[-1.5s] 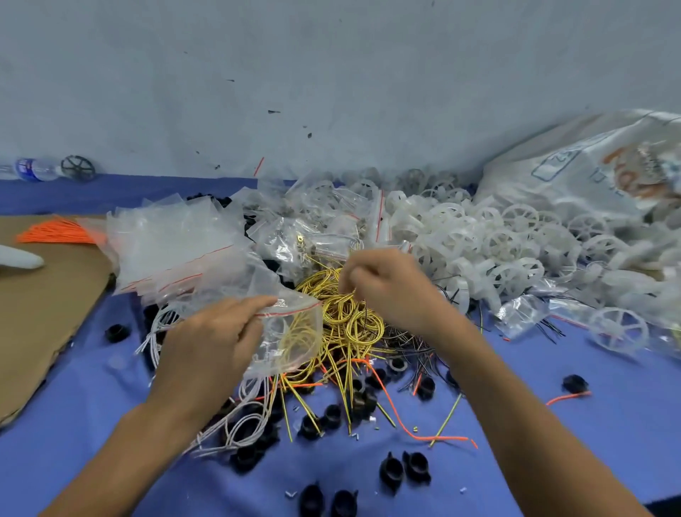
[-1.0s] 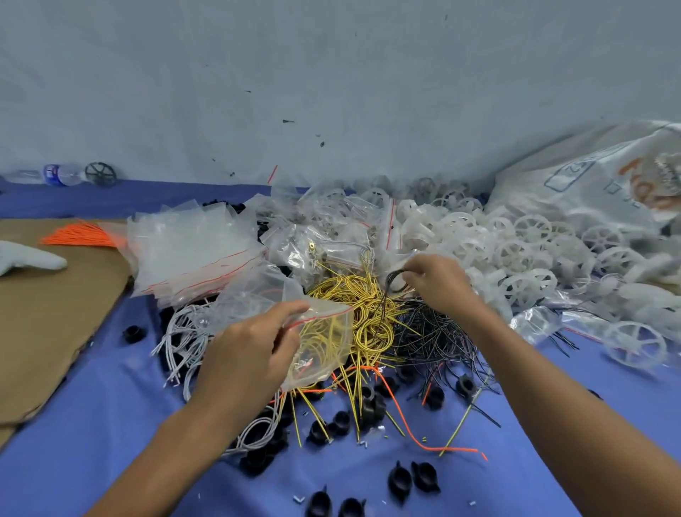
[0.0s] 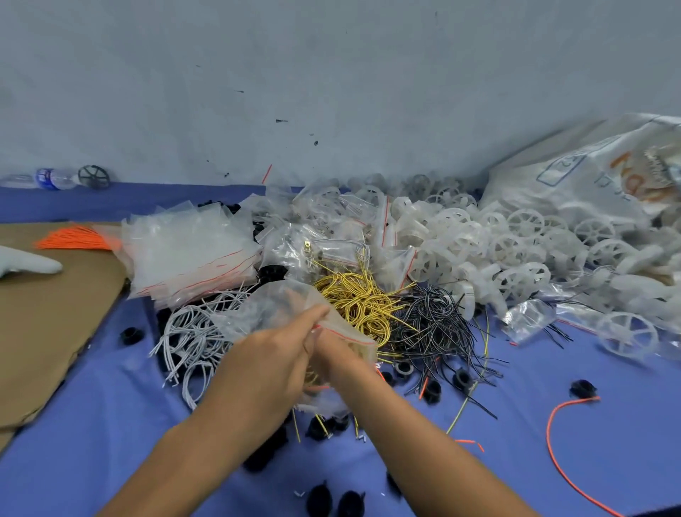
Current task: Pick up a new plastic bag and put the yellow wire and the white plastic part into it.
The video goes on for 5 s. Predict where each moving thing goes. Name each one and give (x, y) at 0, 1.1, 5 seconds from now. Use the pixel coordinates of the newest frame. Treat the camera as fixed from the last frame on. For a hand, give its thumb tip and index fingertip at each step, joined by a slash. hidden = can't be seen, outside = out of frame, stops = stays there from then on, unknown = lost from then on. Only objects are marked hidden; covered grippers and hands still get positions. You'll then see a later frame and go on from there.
coiled yellow wire: hidden (402, 245) (266, 313)
left hand: (316, 331)/(335, 297) (289, 318)/(302, 295) (314, 325)/(323, 293)
right hand: (316, 356)/(330, 383) (428, 245)/(419, 242) (316, 355)/(309, 358)

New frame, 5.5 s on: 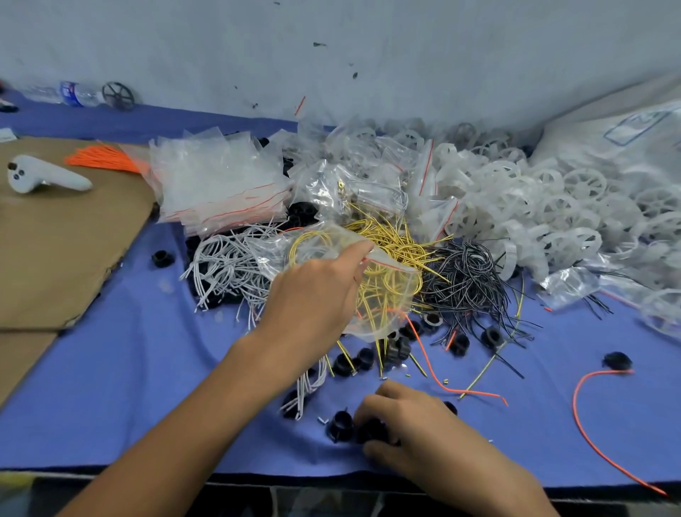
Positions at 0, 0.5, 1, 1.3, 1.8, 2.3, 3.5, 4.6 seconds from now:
clear zip bag with red seal: (356, 272) (335, 256) (335, 246) (352, 266) (351, 263) (353, 271) (334, 264) (321, 250)
white plastic wheel: hidden hidden hidden hidden (510, 203) (573, 176) (341, 270) (305, 249)
left hand: (364, 258)/(372, 234) (364, 263)/(374, 236) (356, 261)/(371, 229) (351, 258)/(364, 232) (354, 257)/(365, 231) (354, 258)/(364, 238) (390, 285)/(395, 259) (370, 258)/(385, 226)
right hand: (361, 440)/(350, 418) (361, 309)/(350, 296) (343, 267)/(340, 285) (449, 245)/(442, 239) (491, 219)/(501, 207) (588, 183)/(570, 193) (389, 304)/(374, 281) (334, 294)/(330, 265)

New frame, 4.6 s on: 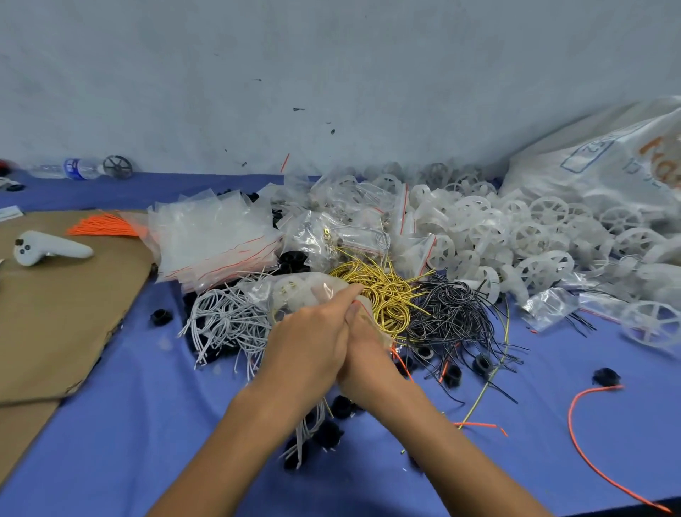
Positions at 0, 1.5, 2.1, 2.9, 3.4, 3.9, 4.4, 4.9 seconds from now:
clear zip bag with red seal: (309, 298) (333, 318) (318, 309) (314, 322) (309, 307) (317, 329) (334, 287) (356, 312)
coiled yellow wire: hidden hidden (280, 321) (280, 313) (274, 306) (296, 330) (322, 359) (353, 394)
white plastic wheel: (294, 298) (299, 296) (297, 302) (301, 309) (293, 302) (293, 304) (327, 329) (373, 363)
small clear parts packet: hidden (482, 305) (381, 378) (373, 402) (356, 326) (340, 333) (346, 333) (353, 334)
left hand: (353, 302)/(365, 271) (349, 304)/(357, 280) (363, 313)/(368, 293) (361, 349)/(370, 320) (345, 334)/(362, 302) (341, 410)/(333, 352) (300, 298)/(298, 297) (292, 252)/(294, 245)
right hand: (325, 338)/(319, 310) (503, 266)/(508, 276) (388, 342)/(391, 353) (370, 382)/(352, 372) (330, 319)/(311, 316) (357, 357)/(346, 356) (381, 264)/(374, 269) (420, 229)/(427, 238)

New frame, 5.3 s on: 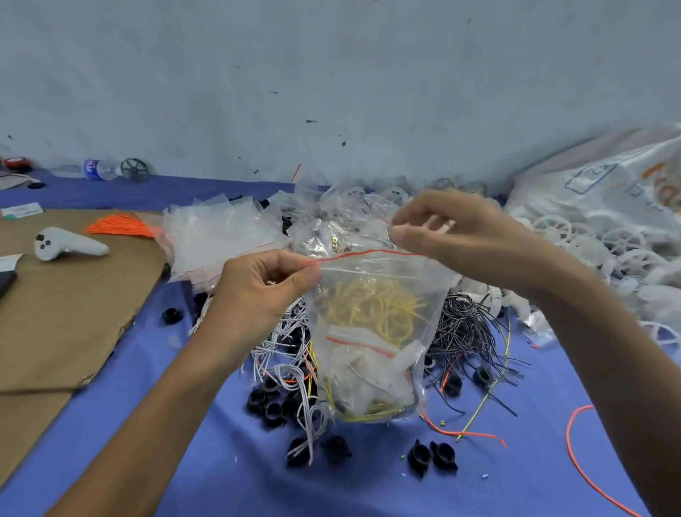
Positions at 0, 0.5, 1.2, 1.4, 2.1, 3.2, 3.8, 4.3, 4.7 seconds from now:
left hand: (322, 271)/(319, 263) (308, 275)/(314, 269) (319, 275)/(323, 270) (315, 274)/(323, 269) (333, 273)/(333, 268) (345, 277)/(342, 274) (357, 274)/(356, 274) (363, 272)/(359, 273) (359, 272)/(354, 271)
right hand: (392, 228)/(394, 228) (365, 283)/(367, 262) (315, 273)/(325, 273) (320, 271)/(332, 273) (340, 280)/(353, 276) (363, 274)/(369, 277) (380, 275)/(386, 275) (397, 271)/(401, 272) (419, 273)/(425, 273)

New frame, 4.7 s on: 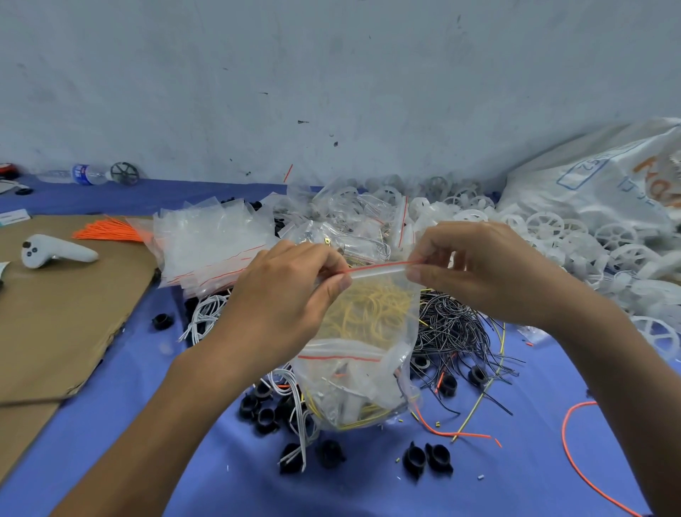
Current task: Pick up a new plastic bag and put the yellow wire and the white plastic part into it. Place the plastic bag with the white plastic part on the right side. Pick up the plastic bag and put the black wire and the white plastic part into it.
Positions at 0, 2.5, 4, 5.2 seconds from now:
clear zip bag with red seal: (213, 243) (213, 243) hidden (278, 307)

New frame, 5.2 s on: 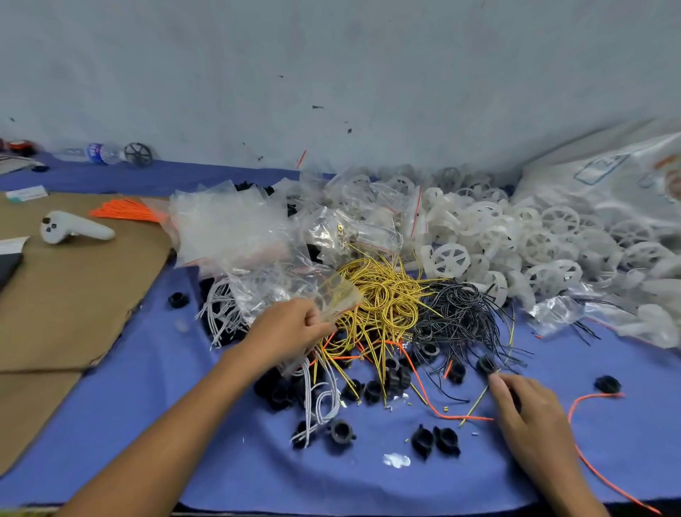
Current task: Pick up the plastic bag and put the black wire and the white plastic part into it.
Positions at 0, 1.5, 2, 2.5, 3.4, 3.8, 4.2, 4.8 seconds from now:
clear zip bag with red seal: (293, 290) (321, 277) (322, 302) (312, 279) (324, 277) (320, 281) (336, 296) (342, 310)
coiled yellow wire: hidden hidden hidden hidden (449, 245) (381, 348) (356, 327) (316, 294)
left hand: (332, 324)/(312, 330) (356, 296)/(364, 285) (376, 356)/(394, 332) (303, 289)/(318, 272) (325, 279)/(324, 257) (357, 306)/(361, 287) (372, 321)/(384, 302) (340, 294)/(348, 284)
right hand: (494, 389)/(490, 389) (344, 318)/(336, 321) (410, 348)/(416, 345) (340, 330)/(332, 331) (470, 234)/(460, 236) (358, 315)/(348, 317) unknown

